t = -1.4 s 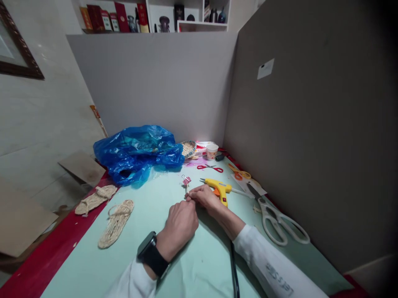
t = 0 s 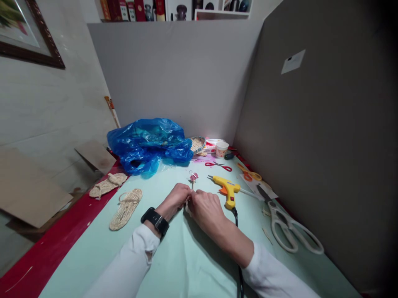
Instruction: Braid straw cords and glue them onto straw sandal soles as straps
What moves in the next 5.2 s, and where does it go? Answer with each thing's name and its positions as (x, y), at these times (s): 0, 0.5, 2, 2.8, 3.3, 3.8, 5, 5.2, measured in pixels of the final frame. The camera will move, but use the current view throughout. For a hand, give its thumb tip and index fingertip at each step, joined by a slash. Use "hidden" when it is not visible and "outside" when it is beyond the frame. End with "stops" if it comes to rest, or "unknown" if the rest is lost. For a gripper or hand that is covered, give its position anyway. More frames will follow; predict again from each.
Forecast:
braided straw cord: (192, 190) (191, 198) (192, 192) (193, 194) (191, 192) (192, 194) (195, 198) (195, 197)
left hand: (197, 191)/(195, 190) (197, 192)/(197, 192) (197, 202)/(198, 205) (198, 191)/(196, 190) (197, 192)/(195, 191) (197, 194)/(196, 195) (195, 189)/(195, 194) (202, 194)/(202, 197)
right hand: (192, 201)/(191, 202) (195, 189)/(196, 191) (192, 190)/(191, 191) (194, 195)/(197, 197) (195, 205)/(190, 202) (193, 192)/(195, 198) (191, 191)/(189, 191) (191, 193)/(189, 193)

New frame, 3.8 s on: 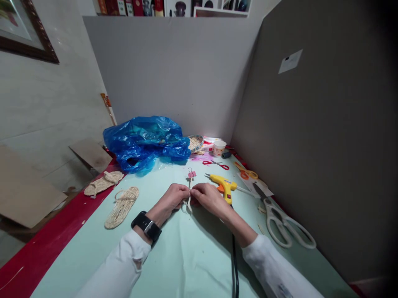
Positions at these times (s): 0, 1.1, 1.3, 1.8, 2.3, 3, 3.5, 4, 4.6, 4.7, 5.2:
right hand: (190, 190)/(192, 196) (188, 189)/(187, 189) (188, 190)/(187, 191) (192, 194)/(194, 197) (192, 202)/(190, 202) (186, 195)/(189, 197) (190, 192)/(191, 196) (190, 190)/(188, 192) (199, 197)/(194, 202) (200, 198)/(195, 202) (193, 205)/(190, 208)

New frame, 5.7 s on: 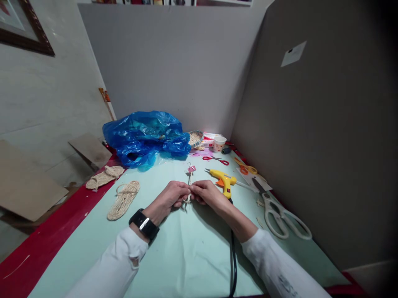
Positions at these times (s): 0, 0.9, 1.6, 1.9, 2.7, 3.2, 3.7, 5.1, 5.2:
left hand: (196, 189)/(195, 194) (196, 195)/(192, 207) (196, 189)/(194, 193) (196, 190)/(195, 191) (194, 193)/(192, 197) (194, 195)/(191, 198) (193, 196)/(191, 200) (193, 196)/(191, 196) (193, 196)/(190, 197)
right hand: (189, 187)/(191, 197) (191, 184)/(192, 190) (199, 193)/(194, 199) (197, 194)/(195, 199) (191, 186)/(193, 198) (193, 193)/(193, 198) (191, 192)/(196, 199) (195, 194)/(194, 193) (195, 197)/(196, 197)

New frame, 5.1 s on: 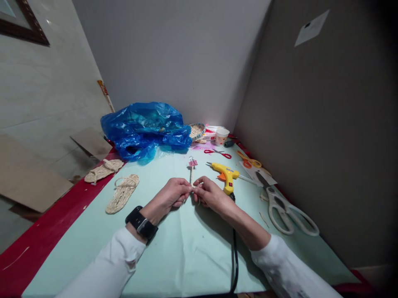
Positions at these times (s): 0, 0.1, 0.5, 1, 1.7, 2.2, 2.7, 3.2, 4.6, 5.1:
left hand: (193, 190)/(191, 190) (193, 189)/(190, 191) (196, 182)/(192, 191) (195, 184)/(188, 191) (193, 191)/(193, 193) (192, 192)/(195, 201) (189, 181)/(189, 191) (193, 189)/(191, 194) (190, 190)/(191, 197) (196, 200)/(195, 210)
right hand: (195, 188)/(195, 187) (195, 190)/(196, 191) (202, 189)/(197, 193) (196, 191)/(191, 196) (193, 186)/(191, 192) (194, 187)/(191, 189) (193, 185)/(193, 190) (199, 190)/(193, 194) (193, 188)/(192, 195) (194, 188)/(190, 190)

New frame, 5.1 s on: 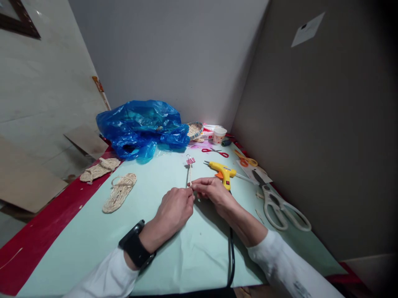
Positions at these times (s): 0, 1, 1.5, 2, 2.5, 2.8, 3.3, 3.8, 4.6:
braided straw cord: (188, 179) (188, 179) (188, 179) (182, 178) (187, 177) (189, 179) (192, 181) (194, 178) (194, 168)
pink binder clip: (191, 161) (191, 161) (191, 161) (191, 161) (191, 161) (191, 161) (192, 163) (193, 163) (180, 150)
left hand: (194, 198)/(193, 208) (191, 190)/(189, 194) (192, 186)/(191, 191) (189, 181)/(187, 190) (190, 188)/(192, 194) (193, 189)/(193, 197) (195, 159)/(194, 158) (196, 154)/(196, 153) (181, 140)/(184, 143)
right hand: (192, 187)/(188, 189) (195, 190)/(192, 194) (193, 192)/(191, 196) (192, 188)/(190, 192) (188, 183)/(190, 190) (192, 187)/(194, 195) (194, 184)/(192, 192) (195, 180)/(195, 187) (201, 173)/(202, 184)

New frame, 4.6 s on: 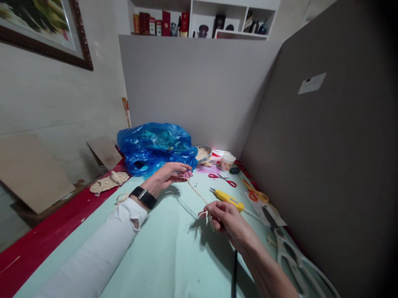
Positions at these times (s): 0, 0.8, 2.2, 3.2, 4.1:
braided straw cord: (199, 195) (194, 198) (191, 206) (207, 231) (208, 218)
left hand: (190, 165)/(191, 168) (191, 165)/(191, 165) (184, 167)/(184, 166) (202, 218)/(198, 233) (210, 217)/(207, 226)
right hand: (206, 204)/(205, 215) (195, 210)/(197, 222) (195, 215)/(201, 226) (202, 219)/(212, 236) (206, 214)/(211, 229)

